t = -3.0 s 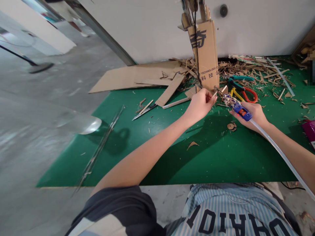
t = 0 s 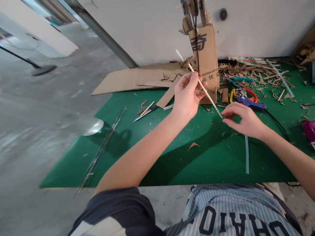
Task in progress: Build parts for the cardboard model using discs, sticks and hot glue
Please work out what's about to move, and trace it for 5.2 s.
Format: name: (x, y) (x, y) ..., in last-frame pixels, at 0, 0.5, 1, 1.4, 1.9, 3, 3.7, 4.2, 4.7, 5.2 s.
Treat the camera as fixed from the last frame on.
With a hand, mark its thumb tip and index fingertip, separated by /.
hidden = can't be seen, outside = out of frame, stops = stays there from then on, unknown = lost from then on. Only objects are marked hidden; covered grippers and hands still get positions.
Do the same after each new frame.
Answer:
wooden stick with cardboard crank disc: (201, 85) (202, 90) (203, 92) (203, 93) (204, 93) (201, 84) (204, 85) (209, 68) stops
small cardboard disc: (224, 118) (224, 118) (224, 118) (224, 117) (226, 116) (227, 114) (223, 117) (226, 111) stops
left hand: (198, 69)/(197, 77) (194, 73)/(193, 78) (196, 76)/(195, 82) (198, 77)/(196, 83) (198, 77)/(198, 84) (197, 66)/(194, 77) (208, 75)/(201, 82) (222, 89)/(221, 88) (227, 92)/(220, 95) (228, 92)/(221, 96)
right hand: (224, 121)/(223, 118) (223, 119)/(223, 121) (224, 119)/(222, 121) (224, 118)/(221, 120) (225, 117)/(221, 116) (224, 116)/(223, 109) (220, 122)/(217, 114) (223, 114)/(220, 110) (222, 115)/(220, 114) (223, 114)/(221, 113)

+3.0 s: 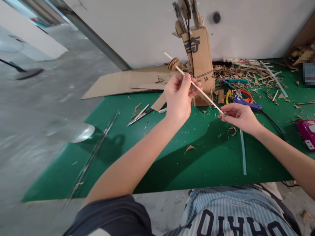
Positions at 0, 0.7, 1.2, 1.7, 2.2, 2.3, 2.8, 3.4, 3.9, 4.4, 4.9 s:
wooden stick with cardboard crank disc: (196, 87) (199, 87) (204, 70) (205, 71) (204, 72) (204, 71) (207, 78) (198, 78) (204, 84) (217, 70) (219, 78)
small cardboard disc: (223, 116) (219, 118) (222, 113) (222, 115) (223, 114) (222, 115) (224, 111) (225, 109) (226, 106) (227, 104) (225, 107)
left hand: (191, 69)/(188, 80) (202, 77)/(196, 85) (217, 91)/(216, 90) (222, 95)/(215, 97) (223, 94)/(216, 98) (222, 94)/(216, 98) (225, 100)/(224, 103) (222, 96)/(222, 98) (226, 102)/(227, 103) (231, 109)/(230, 108) (229, 111)/(230, 106)
right hand: (220, 118)/(219, 111) (216, 124)/(213, 116) (219, 116)/(216, 112) (218, 117)/(216, 116) (219, 116)/(217, 115) (219, 116)/(217, 115) (220, 112)/(219, 108) (225, 109)/(222, 113) (224, 112)/(221, 114) (224, 108)/(218, 112) (221, 112)/(222, 117)

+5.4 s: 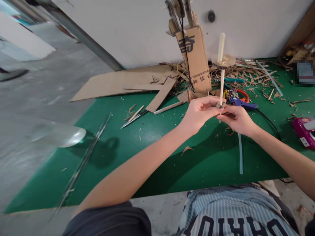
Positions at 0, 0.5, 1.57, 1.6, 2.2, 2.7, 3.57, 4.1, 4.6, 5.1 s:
wooden stick with cardboard crank disc: (222, 81) (218, 79) (211, 92) (211, 92) (209, 96) (204, 93) (211, 104) (210, 103) (201, 98) (197, 111)
small cardboard disc: (220, 106) (220, 102) (210, 89) (210, 89) (206, 84) (204, 85) (217, 103) (215, 100) (209, 94) (213, 102)
left hand: (224, 111)/(225, 105) (225, 105)/(224, 101) (216, 91)/(216, 89) (216, 91)/(216, 88) (212, 86)/(213, 88) (214, 89)/(208, 94) (213, 105)/(213, 109) (212, 103)/(213, 107) (206, 98)/(207, 100) (213, 107)/(211, 110)
right hand: (216, 117)/(216, 119) (215, 121)/(212, 122) (209, 127)/(219, 126) (209, 127)/(218, 126) (210, 125)/(217, 127) (212, 127)/(211, 120) (232, 98)/(230, 98) (234, 98)/(230, 95) (242, 107)/(238, 94) (220, 112)/(216, 109)

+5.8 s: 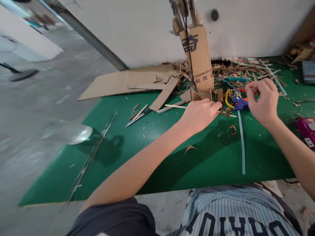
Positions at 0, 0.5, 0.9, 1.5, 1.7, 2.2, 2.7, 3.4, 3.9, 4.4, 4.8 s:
blue hot glue gun: (241, 104) (241, 104) (241, 104) (239, 104) (239, 104) (240, 99) (235, 106) (240, 110) stops
wooden stick with cardboard crank disc: (200, 110) (200, 87) (158, 77) (192, 72) (204, 82) (202, 82) (195, 93) (205, 107) (205, 100) (208, 95) (208, 95)
small cardboard disc: (221, 112) (203, 82) (146, 63) (193, 66) (208, 75) (205, 75) (200, 76) (212, 91) stops
left hand: (215, 110)/(216, 110) (204, 85)/(201, 90) (147, 57)/(162, 68) (196, 70)/(199, 78) (210, 84)/(207, 91) (205, 85)/(205, 88) (201, 84)/(199, 87) (211, 98)/(210, 100) (211, 98)/(208, 98) (210, 98)/(206, 98) (209, 99)/(205, 98)
right hand: (247, 88)/(243, 92) (252, 87)/(250, 91) (251, 90)/(249, 93) (247, 107)/(246, 104) (247, 107)/(244, 101) (244, 104)/(244, 93) (230, 110)/(232, 105) (230, 111)/(239, 113) (229, 112)/(240, 114) (229, 113)/(239, 116) (229, 114)/(240, 117)

